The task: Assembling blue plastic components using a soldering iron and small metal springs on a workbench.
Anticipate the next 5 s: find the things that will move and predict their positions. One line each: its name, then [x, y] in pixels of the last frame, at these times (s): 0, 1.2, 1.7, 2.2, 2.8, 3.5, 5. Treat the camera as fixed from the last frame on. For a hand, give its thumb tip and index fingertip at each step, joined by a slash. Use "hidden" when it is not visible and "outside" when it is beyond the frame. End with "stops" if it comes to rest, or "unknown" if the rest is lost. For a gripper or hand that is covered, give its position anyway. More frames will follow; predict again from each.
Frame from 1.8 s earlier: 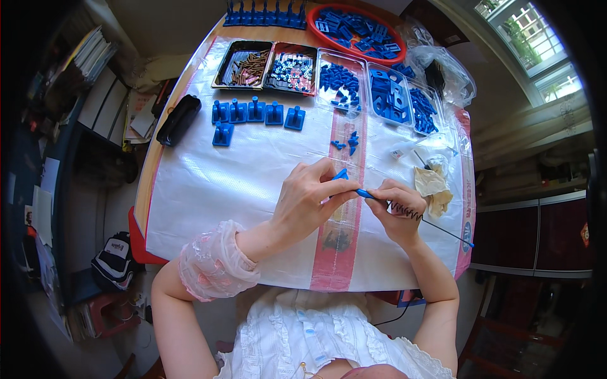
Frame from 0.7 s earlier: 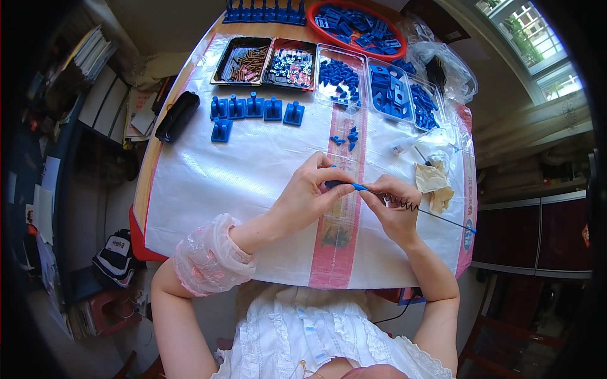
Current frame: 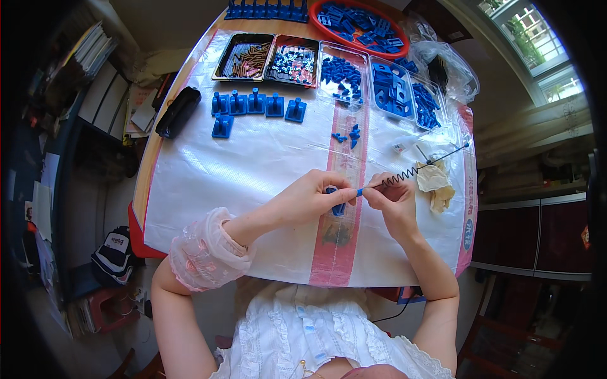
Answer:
left hand: [356, 194]/[353, 203] [353, 193]/[356, 203] [351, 194]/[353, 187] [348, 192]/[350, 188] [347, 193]/[349, 188] [346, 196]/[348, 192] [343, 188]/[346, 180]
right hand: [364, 192]/[365, 192] [363, 191]/[363, 190] [362, 190]/[362, 185] [360, 190]/[360, 185] [359, 188]/[359, 186] [359, 188]/[358, 185] [357, 187]/[357, 180]

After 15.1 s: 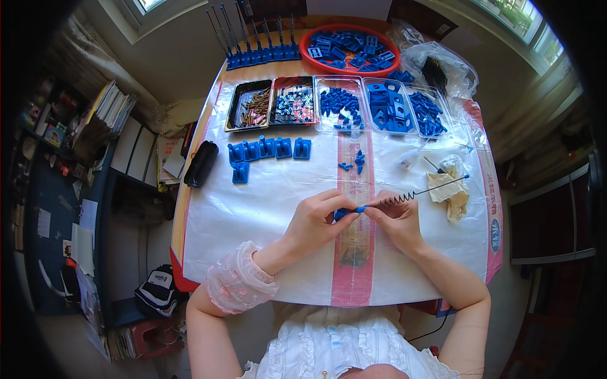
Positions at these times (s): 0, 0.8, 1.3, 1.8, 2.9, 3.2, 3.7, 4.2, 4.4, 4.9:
blue square base with post: [241, 173] [241, 173] [241, 173] [241, 173] [300, 182] stops
blue square base with post: [251, 151] [251, 151] [251, 151] [251, 151] [315, 166] [320, 167] stops
blue square base with post: [267, 148] [267, 148] [267, 148] [267, 148] [267, 148] [271, 147] [286, 146] stops
blue square base with post: [283, 148] [283, 148] [283, 148] [283, 148] [283, 148] [283, 148] [297, 137] [302, 135] stops
blue square base with post: [302, 149] [302, 149] [302, 149] [302, 149] [302, 149] [302, 149] [318, 142] stops
left hand: [353, 215]/[357, 208] [352, 214]/[355, 207] [350, 205]/[352, 184] [241, 143]/[236, 138] [311, 157]/[306, 155] [278, 140]/[274, 134] [285, 138]/[288, 128] [283, 158]/[283, 148] [264, 163]/[258, 150] [216, 162]/[191, 136]

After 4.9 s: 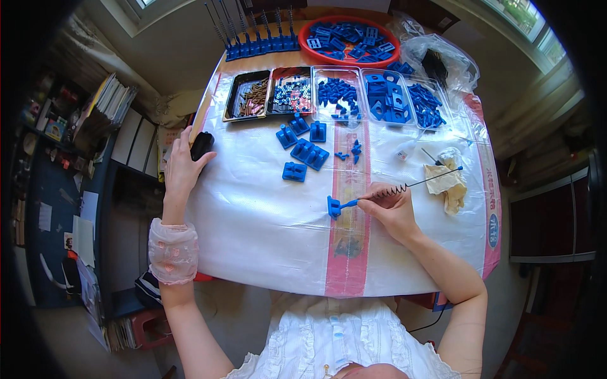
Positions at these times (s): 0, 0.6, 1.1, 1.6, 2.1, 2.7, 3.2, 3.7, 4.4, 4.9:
black oblong case: [201, 148] [212, 105] [211, 110] stops
left hand: [213, 153]/[188, 128] [219, 101]/[196, 96] [286, 153]/[283, 136] [357, 210]/[355, 196] [351, 207]/[351, 199] [354, 211]/[353, 207] [354, 210]/[355, 216] [352, 208]/[354, 217] [348, 207]/[349, 222] [352, 202]/[354, 218]

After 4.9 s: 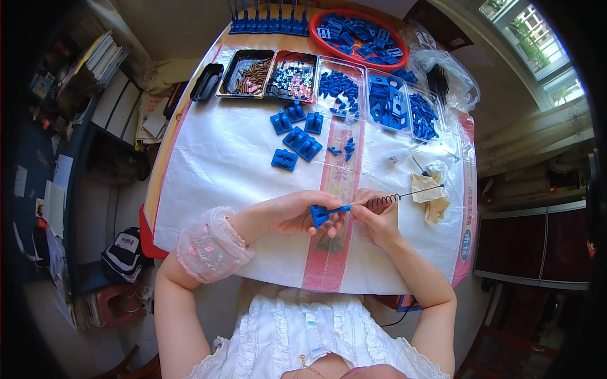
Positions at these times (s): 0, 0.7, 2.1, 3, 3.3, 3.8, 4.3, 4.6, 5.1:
left hand: [340, 200]/[339, 216] [341, 209]/[342, 216] [337, 191]/[346, 203] [339, 203]/[343, 205] [336, 206]/[339, 198] stops

